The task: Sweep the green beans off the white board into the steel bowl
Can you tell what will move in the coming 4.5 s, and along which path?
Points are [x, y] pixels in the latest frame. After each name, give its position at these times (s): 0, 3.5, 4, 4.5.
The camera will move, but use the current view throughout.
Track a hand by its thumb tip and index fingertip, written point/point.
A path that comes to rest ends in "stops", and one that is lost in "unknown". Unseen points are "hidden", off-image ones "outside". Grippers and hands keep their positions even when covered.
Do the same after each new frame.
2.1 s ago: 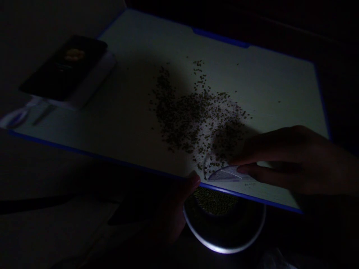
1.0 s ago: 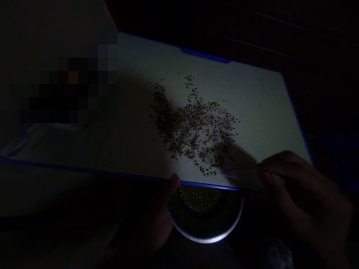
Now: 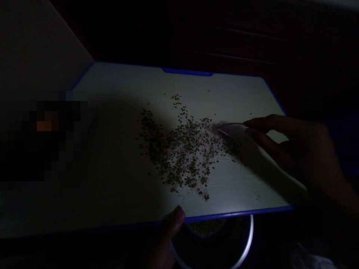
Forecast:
clear plastic scraper: [231, 130] [233, 176] [234, 166] [214, 184]
steel bowl: [212, 238] [208, 248] stops
left hand: [174, 208]/[185, 198] [167, 212]/[174, 193] [169, 211]/[172, 195] [166, 215]/[176, 197]
right hand: [247, 133]/[239, 129] [250, 191]/[242, 183] [253, 180]/[243, 173] [240, 201]/[227, 198]

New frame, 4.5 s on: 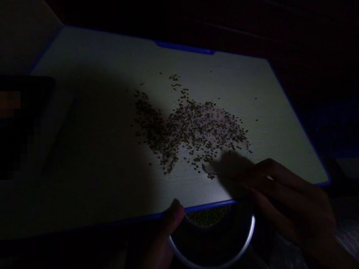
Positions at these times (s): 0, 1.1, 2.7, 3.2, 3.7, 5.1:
clear plastic scraper: [221, 171] [227, 188] [235, 153] [210, 164] [215, 171] [207, 193]
right hand: [249, 187]/[236, 185] [260, 201]/[246, 200] [255, 168]/[248, 162] [235, 181]/[226, 179] [242, 189]/[229, 190] [240, 201]/[224, 202]

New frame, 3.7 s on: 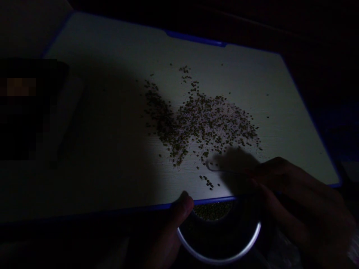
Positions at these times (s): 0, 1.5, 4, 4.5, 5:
clear plastic scraper: [225, 166] [216, 187] [205, 191] [231, 171] [231, 158]
right hand: [252, 185]/[240, 185] [251, 196]/[235, 196] [236, 200]/[221, 201] [263, 186]/[253, 185] [257, 177]/[251, 178]

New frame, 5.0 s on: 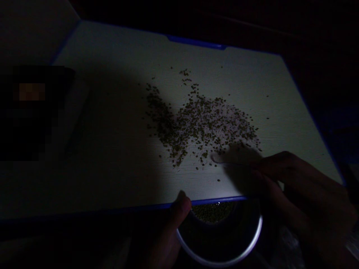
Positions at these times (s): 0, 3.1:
clear plastic scraper: [230, 158] [218, 171]
right hand: [255, 177]/[249, 178] [246, 181]/[234, 177]

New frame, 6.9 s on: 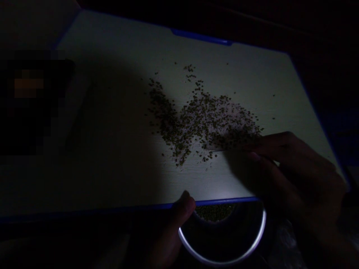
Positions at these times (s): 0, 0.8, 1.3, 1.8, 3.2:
clear plastic scraper: [225, 146] [220, 151] [225, 157] [229, 169] [238, 184]
right hand: [253, 161]/[243, 158] [246, 162]/[233, 160] [254, 170]/[242, 169] [264, 185]/[258, 187] [274, 199]/[261, 194]

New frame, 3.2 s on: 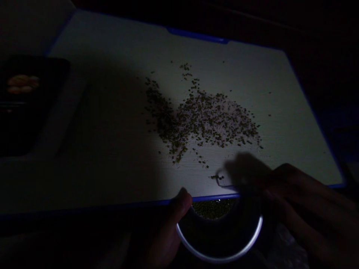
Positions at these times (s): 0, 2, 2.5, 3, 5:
clear plastic scraper: [234, 180] [223, 172] [231, 160] [231, 170] [220, 174]
right hand: [269, 194]/[256, 189] [255, 188]/[242, 182] [262, 173]/[254, 174] [265, 179]/[250, 177] [250, 187]/[240, 186]

